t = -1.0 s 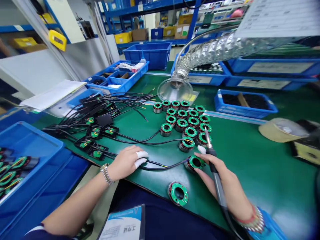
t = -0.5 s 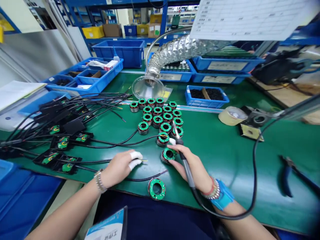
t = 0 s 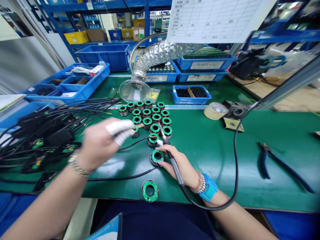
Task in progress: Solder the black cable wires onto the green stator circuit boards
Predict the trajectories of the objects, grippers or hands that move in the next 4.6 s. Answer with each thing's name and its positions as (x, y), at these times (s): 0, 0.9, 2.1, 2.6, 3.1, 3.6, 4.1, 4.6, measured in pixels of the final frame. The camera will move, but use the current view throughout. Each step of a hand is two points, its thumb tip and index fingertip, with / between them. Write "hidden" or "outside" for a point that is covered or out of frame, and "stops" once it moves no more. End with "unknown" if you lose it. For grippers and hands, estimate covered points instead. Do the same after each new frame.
soldering iron: (174, 162) (178, 162) (180, 165) (201, 175) (217, 188) (212, 184) (210, 187) (187, 174)
black cable with control box: (73, 160) (97, 165) (104, 164) (103, 168) stops
left hand: (136, 138)/(137, 133) (152, 157)/(155, 159) (154, 157)/(157, 157) (156, 159)/(157, 161) stops
right hand: (160, 161)/(158, 148) (160, 158)/(162, 147) (163, 158)/(163, 145) (178, 162)/(178, 157) (193, 177)/(187, 171) (186, 174)/(180, 169) (186, 175)/(179, 170) (169, 167)/(169, 156)

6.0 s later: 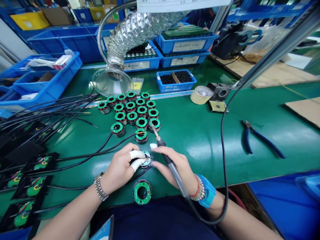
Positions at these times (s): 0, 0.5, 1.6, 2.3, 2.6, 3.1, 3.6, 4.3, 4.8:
soldering iron: (173, 168) (201, 179) (200, 180) (159, 164) (171, 168) (204, 183) (203, 180) (185, 179) (167, 184)
green stator circuit board: (145, 159) (145, 160) (145, 159) (146, 158) (146, 159) (146, 160) (146, 160) (147, 159) (143, 149)
black cable with control box: (78, 189) (78, 188) (78, 188) (70, 185) (74, 187) (77, 185) (77, 185) (76, 186) (87, 180)
black cable with control box: (55, 207) (55, 207) (55, 207) (55, 207) (55, 207) (55, 207) (55, 207) (55, 207) (67, 206)
left hand: (143, 159)/(146, 159) (144, 158)/(146, 160) (144, 158)/(146, 159) (144, 158)/(146, 162) (144, 158)/(146, 160) (145, 159)/(146, 160) (145, 159)/(146, 160) (145, 159)/(145, 159) (132, 177)/(134, 179)
right hand: (156, 163)/(154, 152) (179, 172)/(169, 168) (178, 172)/(169, 168) (145, 165)/(141, 148) (155, 163)/(152, 152) (181, 175)/(171, 171) (179, 173)/(170, 169) (167, 172)/(162, 165) (149, 199)/(147, 174)

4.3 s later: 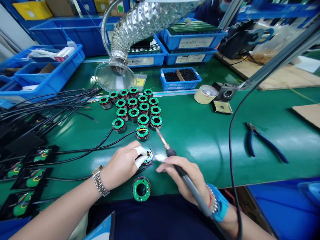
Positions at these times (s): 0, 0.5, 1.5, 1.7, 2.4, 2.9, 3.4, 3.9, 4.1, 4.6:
soldering iron: (186, 179) (167, 183) (177, 171) (177, 169) (184, 173) (224, 191) (216, 188) (219, 198) (222, 198) (177, 176)
green stator circuit board: (147, 157) (144, 146) stops
green stator circuit board: (141, 189) (140, 189) (150, 171) (150, 171) (150, 171) (152, 168) stops
black cable with control box: (75, 179) (87, 174) stops
black cable with control box: (47, 200) (66, 198) (65, 199) (65, 197) (75, 195) (81, 188) (79, 187) stops
left hand: (145, 156)/(146, 157) (132, 174)/(134, 175) (147, 168)/(151, 169) (148, 166)/(150, 167) (151, 165)/(152, 166) (151, 164)/(150, 169) (150, 164)/(150, 169) (150, 164)/(150, 168) (150, 164)/(150, 169) (151, 165)/(152, 160)
right hand: (167, 170)/(163, 163) (148, 196)/(147, 171) (154, 165)/(158, 153) (155, 165)/(158, 153) (162, 164)/(165, 155) (195, 180)/(185, 176) (189, 179)/(180, 176) (191, 186)/(180, 183) (196, 186)/(185, 183) (157, 175)/(158, 158)

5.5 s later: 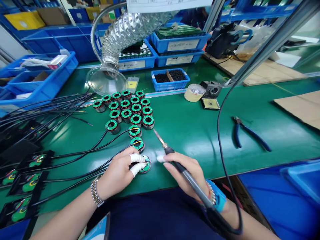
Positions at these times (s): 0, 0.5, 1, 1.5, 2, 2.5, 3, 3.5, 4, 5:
soldering iron: (186, 174) (199, 175) (197, 175) (162, 169) (159, 166) (196, 190) (195, 186) (208, 182) (235, 132) (224, 91)
black cable with control box: (73, 188) (71, 185) (73, 184) (72, 186) (70, 185) (71, 184) (72, 183) (73, 182) (78, 179) (80, 175)
left hand: (143, 163)/(146, 165) (144, 164)/(146, 166) (144, 164)/(147, 167) (143, 164)/(146, 167) (142, 163)/(144, 168) (142, 165)/(144, 168) (143, 165)/(145, 166) (144, 165)/(145, 168) (142, 170)/(146, 165) (138, 168)/(143, 162)
right hand: (165, 167)/(163, 159) (177, 172)/(169, 170) (177, 173)/(168, 169) (147, 174)/(147, 155) (145, 173)/(144, 155) (181, 183)/(169, 178) (179, 182)/(167, 177) (195, 177)/(183, 170) (215, 126)/(215, 120) (216, 88)/(216, 90)

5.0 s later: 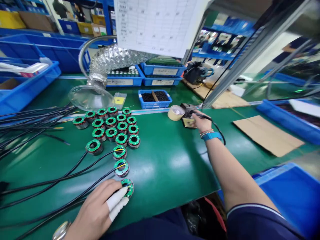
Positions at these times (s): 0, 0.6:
soldering iron: (200, 116) (197, 122)
black cable with control box: (47, 220) outside
right hand: (194, 112)/(194, 113) (122, 161)/(115, 158)

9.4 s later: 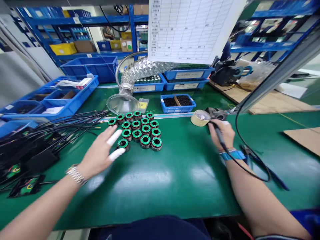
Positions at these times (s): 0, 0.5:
soldering iron: (219, 135) (212, 156)
left hand: (124, 148)/(121, 132) (136, 158)/(137, 143)
right hand: (211, 126)/(211, 123) (199, 149)/(197, 145)

